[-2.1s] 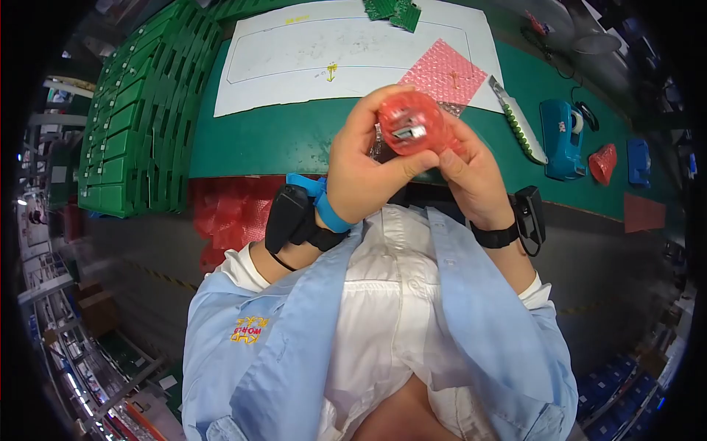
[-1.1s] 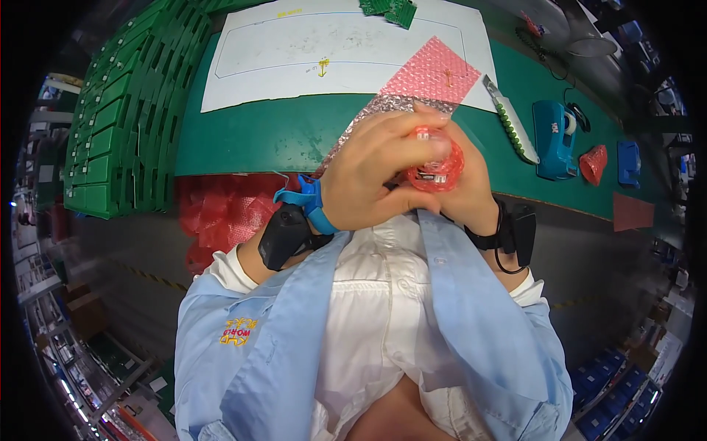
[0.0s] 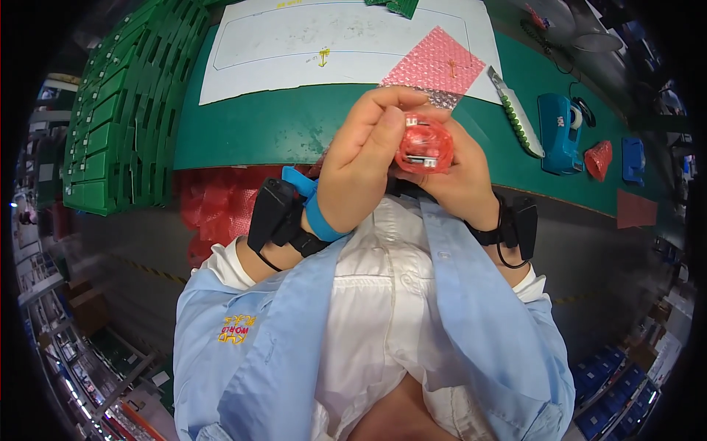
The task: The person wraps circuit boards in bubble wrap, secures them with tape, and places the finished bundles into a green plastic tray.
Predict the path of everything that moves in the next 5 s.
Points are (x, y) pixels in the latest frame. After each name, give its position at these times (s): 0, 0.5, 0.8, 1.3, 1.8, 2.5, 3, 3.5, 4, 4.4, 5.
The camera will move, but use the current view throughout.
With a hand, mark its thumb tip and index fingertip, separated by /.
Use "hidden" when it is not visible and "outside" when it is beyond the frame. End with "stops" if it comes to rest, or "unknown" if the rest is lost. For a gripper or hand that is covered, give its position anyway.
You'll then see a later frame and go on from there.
rolled red bubble wrap bundle: (424, 144) (395, 136) (395, 113) (528, 32) (522, 49) stops
pink bubble wrap sheet: (420, 86) (420, 86) (420, 86) (401, 90) (401, 91) (382, 84) (375, 96) (378, 103) stops
green circuit board: hidden hidden hidden hidden hidden hidden (402, 8) (402, 8) (404, 5) (372, 55) (379, 55)
left hand: (405, 117)/(417, 90) (389, 112)/(375, 73) (389, 112)/(362, 57) (382, 129)/(380, 101) (381, 132)/(378, 105) (382, 162)/(380, 126) (381, 125)/(379, 91) (375, 122)/(373, 92) (380, 123)/(376, 86) (379, 123)/(379, 86) (384, 119)/(375, 82)
right hand: (394, 170)/(404, 119) (410, 155)/(407, 99) (397, 146)/(401, 97) (515, 40)/(537, 40) (421, 96)/(443, 66) (405, 71)/(399, 50) (389, 103)/(384, 80) (416, 63)/(418, 48) (422, 18)/(417, 10) (387, 63)/(382, 53) (393, 41)/(392, 17)

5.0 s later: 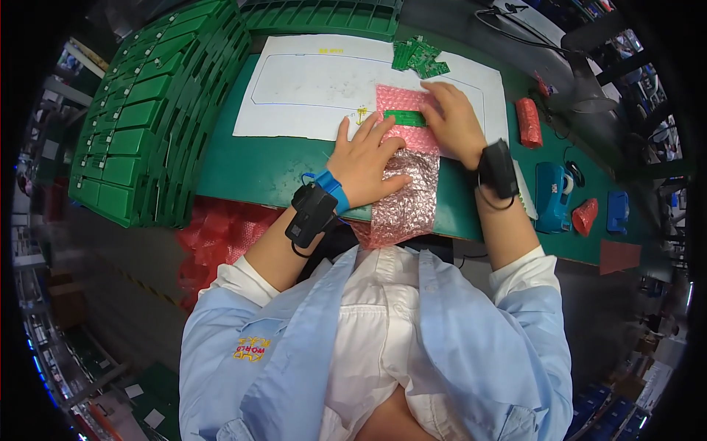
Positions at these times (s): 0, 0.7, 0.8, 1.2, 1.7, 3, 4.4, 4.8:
green circuit board: (434, 69) (434, 69) (434, 69) (434, 69) (434, 69) (441, 66) (403, 118) (401, 121)
left hand: (404, 179)/(399, 143) (404, 178)/(401, 143) (403, 178)/(400, 143) (405, 174)/(401, 135) (419, 181)/(416, 134) (424, 172)/(415, 135) (422, 172)/(414, 136) (418, 170)/(411, 139)
right hand: (419, 105)/(422, 82) (412, 96)/(410, 97) (414, 106)/(412, 105) (419, 136)/(415, 127) (425, 128)/(420, 120) (447, 57)/(446, 48) (416, 122)/(412, 111) (416, 126)/(417, 119)

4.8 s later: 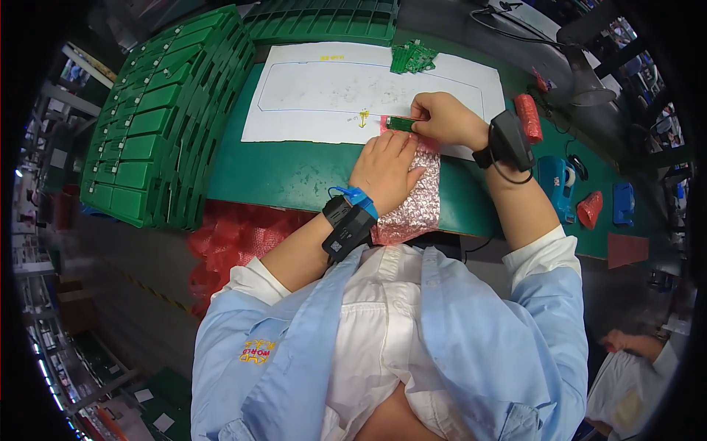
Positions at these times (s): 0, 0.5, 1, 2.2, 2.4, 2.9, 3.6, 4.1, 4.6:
green circuit board: hidden hidden hidden (417, 94) (417, 118) (418, 108) (413, 121) (414, 124) (406, 124)
right hand: (418, 128)/(419, 121) (424, 128)/(424, 118) (418, 106)/(417, 101) (430, 83)/(430, 84) (430, 112)/(435, 115) (432, 114)/(434, 109) (430, 135)/(431, 129) (426, 122)/(426, 112) (421, 127)/(425, 119)

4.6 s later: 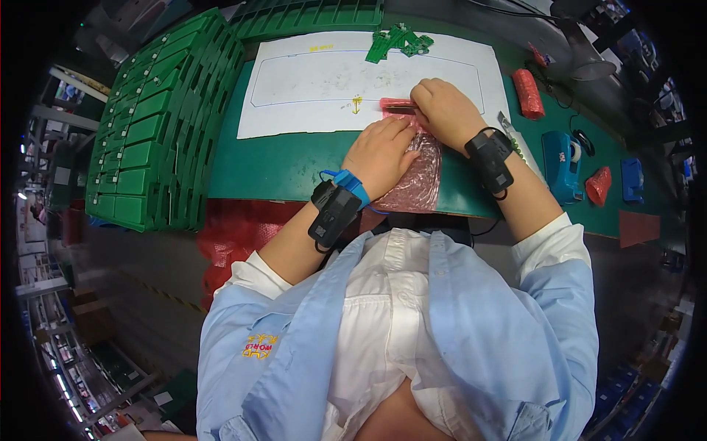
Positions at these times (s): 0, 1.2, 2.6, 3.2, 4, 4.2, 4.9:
green circuit board: hidden (382, 59) (409, 108) (410, 114) (410, 114) (410, 114) hidden
left hand: (414, 154)/(413, 130) (416, 158)/(415, 132) (416, 156)/(416, 134) (414, 157)/(414, 142) (417, 161)/(415, 138) (415, 165)/(415, 139) (433, 172)/(423, 135)
right hand: (418, 110)/(422, 101) (394, 50)/(375, 46) (423, 120)/(417, 107) (417, 117)/(414, 108) (422, 120)/(417, 105) (425, 115)/(417, 100) (434, 123)/(416, 102)

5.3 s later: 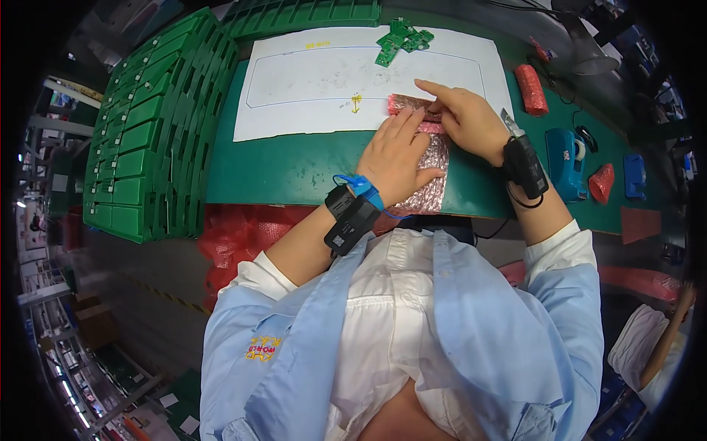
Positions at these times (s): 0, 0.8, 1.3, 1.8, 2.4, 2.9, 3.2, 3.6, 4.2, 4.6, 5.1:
green circuit board: (387, 55) (388, 55) (406, 73) (413, 104) (414, 105) (412, 116) hidden hidden hidden hidden hidden
left hand: (437, 173)/(424, 137) (435, 171)/(425, 142) (435, 168)/(426, 142) (432, 165)/(426, 138) (429, 162)/(423, 139) (423, 170)/(421, 149) (426, 179)/(426, 151) (429, 160)/(424, 132) (431, 157)/(424, 134) stops
right hand: (447, 111)/(417, 78) (397, 48)/(385, 36) (423, 82)/(418, 70) (433, 116)/(427, 106) (432, 105)/(426, 95) (430, 120)/(427, 111) (436, 94)/(433, 83) (434, 105)/(433, 96) (439, 80)/(430, 71) (407, 51)/(412, 38) (413, 46)/(428, 35)

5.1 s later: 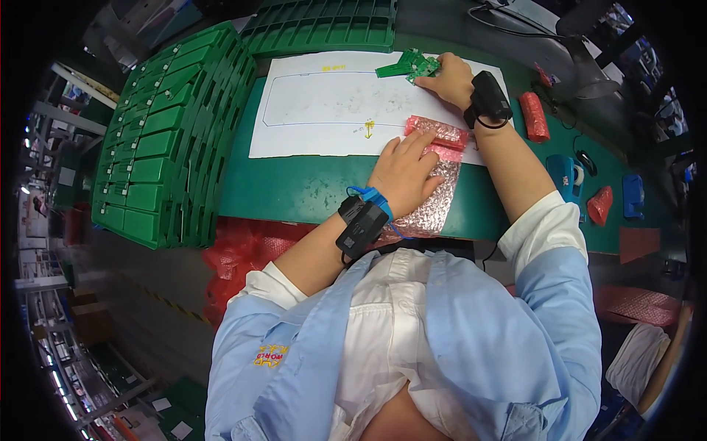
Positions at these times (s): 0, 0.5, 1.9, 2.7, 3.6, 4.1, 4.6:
green circuit board: (424, 69) (448, 94) (428, 126) (426, 134) hidden hidden hidden
green circuit board: hidden (425, 68) (425, 68) (425, 68) (425, 68) (426, 67) (429, 89)
left hand: (439, 180)/(432, 161) (438, 180)/(434, 159) (437, 175)/(434, 154) (431, 192)/(430, 172) (439, 176)/(436, 152) stops
right hand: (425, 72)/(439, 61) (446, 99)/(446, 88) (438, 139)/(431, 117) (437, 140)/(440, 123) (447, 143)/(441, 132) (425, 75)/(432, 67) (449, 94)/(444, 84)

